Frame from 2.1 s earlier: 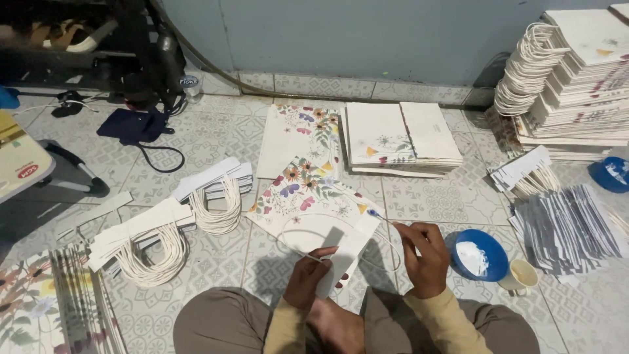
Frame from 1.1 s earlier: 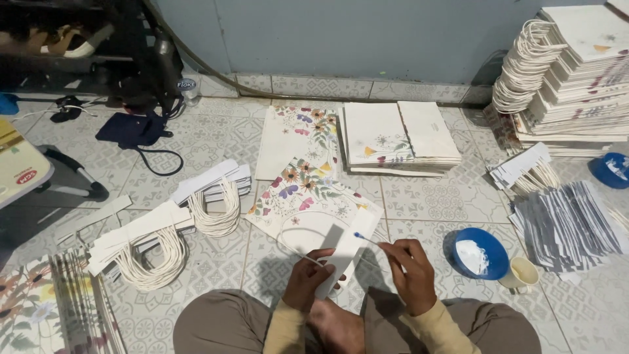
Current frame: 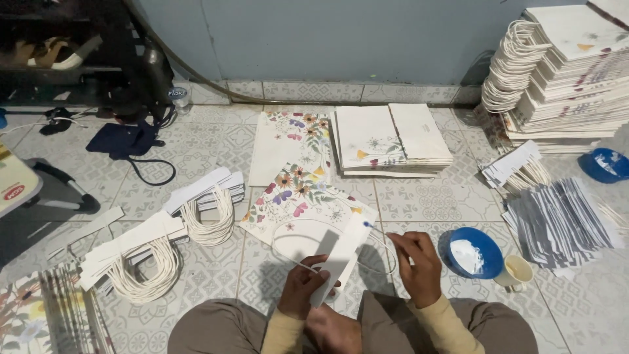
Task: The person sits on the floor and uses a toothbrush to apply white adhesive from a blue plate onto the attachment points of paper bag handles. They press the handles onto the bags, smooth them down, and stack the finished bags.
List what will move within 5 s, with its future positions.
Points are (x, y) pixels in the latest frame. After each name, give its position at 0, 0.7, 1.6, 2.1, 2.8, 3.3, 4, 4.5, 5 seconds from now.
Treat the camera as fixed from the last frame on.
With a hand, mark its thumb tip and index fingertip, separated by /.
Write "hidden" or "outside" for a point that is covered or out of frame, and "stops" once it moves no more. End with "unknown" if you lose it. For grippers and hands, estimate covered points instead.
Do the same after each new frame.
blue-headed toothbrush: (387, 235) (479, 261) (468, 249) (387, 228) (390, 231) (365, 268) (359, 269) (345, 282) (347, 273)
left hand: (325, 278)/(327, 258) (322, 275)/(321, 259) (328, 278)/(329, 258) (329, 279)/(332, 261) (329, 280)/(332, 262) (330, 278)/(334, 261) (314, 267)/(325, 256) stops
right hand: (396, 246)/(391, 234) (484, 268)/(478, 261) (470, 254)/(466, 250) (395, 235)/(388, 228) (400, 237)/(394, 230) (380, 276)/(369, 268) (373, 279)/(363, 269) (360, 297)/(346, 284) (357, 291)/(348, 277)

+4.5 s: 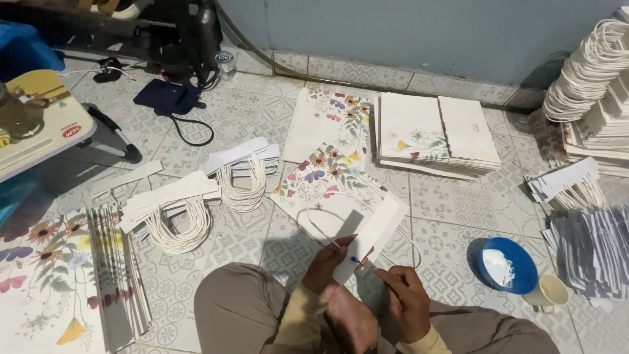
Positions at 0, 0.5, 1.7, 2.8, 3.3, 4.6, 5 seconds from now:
blue-headed toothbrush: (375, 269) (379, 262) (502, 242) (501, 271) (393, 246) (397, 246) (385, 258)
right hand: (388, 287)/(377, 272) (386, 281)/(380, 265) (506, 249)/(505, 242) (503, 277)/(499, 270) (403, 255)/(397, 247) (407, 258)/(401, 245) (397, 272)/(389, 260)

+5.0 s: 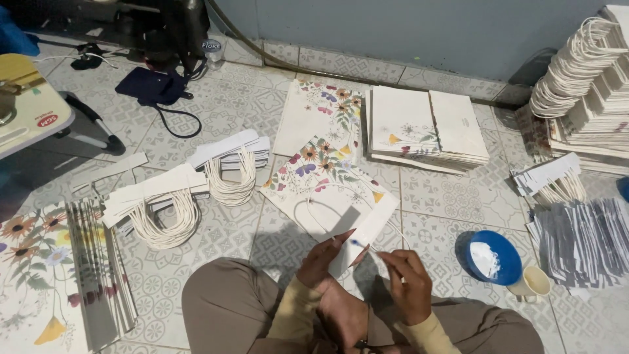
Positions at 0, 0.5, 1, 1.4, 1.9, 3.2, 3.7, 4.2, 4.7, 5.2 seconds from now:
blue-headed toothbrush: (375, 252) (371, 265) (390, 248) (379, 260) (378, 267) (374, 263) (369, 266) (497, 271) (492, 265) (507, 267)
white cord handle with paper strip: (357, 233) (357, 231) (355, 233) (354, 233) (355, 232) (358, 232) (354, 234) (342, 239) (345, 237) (337, 240)
left hand: (338, 243)/(354, 235) (335, 241)/(351, 234) (336, 243)/(351, 235) (334, 241)/(351, 235) (335, 241)/(351, 233) (340, 244)/(353, 234) (339, 244)/(352, 235) (327, 246)/(335, 232) (326, 241)/(337, 228) (322, 238)/(339, 228)
right hand: (388, 266)/(380, 254) (381, 283)/(373, 267) (399, 260)/(393, 247) (390, 273)/(383, 260) (386, 280)/(379, 266) (383, 274)/(374, 264) (378, 282)/(369, 267) (501, 277)/(497, 269) (497, 271)/(492, 267) (508, 273)/(508, 266)

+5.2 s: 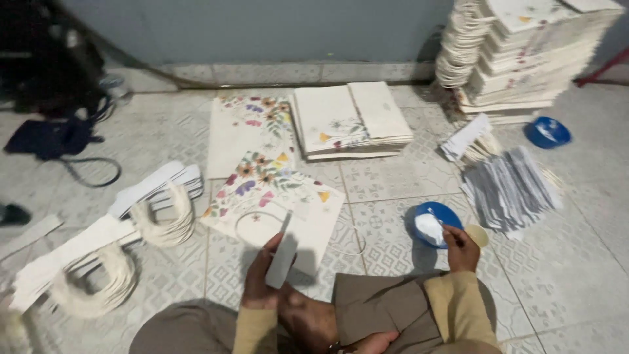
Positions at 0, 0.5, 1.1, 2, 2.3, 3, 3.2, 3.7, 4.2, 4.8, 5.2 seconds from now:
blue-headed toothbrush: (445, 229) (305, 262) (293, 265) (298, 263) (297, 273) (306, 255) (302, 266) (306, 255) (415, 220) (435, 226) (435, 226)
white cord handle with paper strip: (282, 250) (273, 245) (273, 232) (271, 239) (269, 239) (268, 239) (266, 240) (268, 240) (281, 241) (341, 237) (383, 188)
left hand: (265, 253)/(283, 237) (252, 251)/(268, 230) (250, 243)/(270, 224) (252, 246)/(269, 230) (250, 246)/(269, 229) (249, 246)/(269, 230) (249, 246)/(268, 229) (253, 246)/(271, 232) (259, 248)/(277, 234) (333, 270)/(345, 249) (331, 259)/(335, 236)
right hand: (447, 235)/(446, 228) (307, 270)/(301, 265) (296, 277)/(289, 270) (303, 275)/(292, 268) (302, 283)/(292, 276) (312, 268)/(302, 259) (308, 279)/(296, 271) (312, 270)/(301, 259) (414, 226)/(406, 209) (370, 250)/(361, 248) (407, 207)/(405, 207)

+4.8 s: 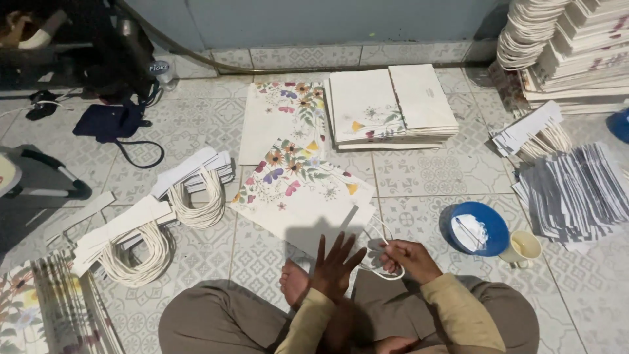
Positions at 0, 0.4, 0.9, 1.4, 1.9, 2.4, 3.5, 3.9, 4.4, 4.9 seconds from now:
white cord handle with paper strip: (362, 234) (412, 186) (430, 193) (374, 256) (357, 210) (350, 216) (352, 216) (351, 218) (353, 219) (361, 223)
left hand: (349, 268)/(363, 248) (351, 255)/(357, 232) (348, 240)/(350, 219) (324, 230)/(331, 215) (325, 231)/(332, 215) (328, 234)/(333, 217) (328, 236)/(334, 222) (329, 237)/(334, 223) (330, 236)/(334, 223) (335, 240)/(336, 225)
right hand: (390, 251)/(382, 248) (437, 209)/(435, 208) (444, 202)/(446, 195) (400, 240)/(398, 237) (388, 217)/(386, 214) (376, 227)/(369, 218) (376, 225)/(375, 224) (374, 236)/(375, 228) (374, 235)/(375, 228) (374, 225)/(378, 224)

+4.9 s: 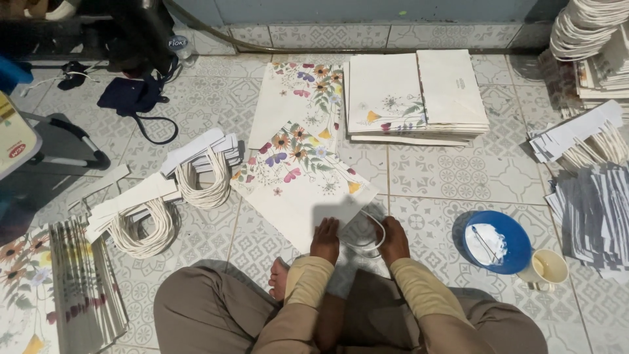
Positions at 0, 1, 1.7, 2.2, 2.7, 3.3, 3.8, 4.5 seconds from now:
left hand: (335, 238)/(337, 222) (343, 236)/(338, 221) (343, 216)/(333, 195) (341, 218)/(330, 195) (339, 222)/(330, 201) (339, 224)/(332, 202) (339, 223)/(333, 201) (335, 219)/(335, 204)
right hand: (376, 229)/(381, 228) (344, 236)/(339, 211) (346, 217)/(334, 195) (342, 220)/(334, 201) (340, 211)/(335, 188) (346, 210)/(341, 191) (346, 211)/(340, 190) (367, 182)/(369, 179)

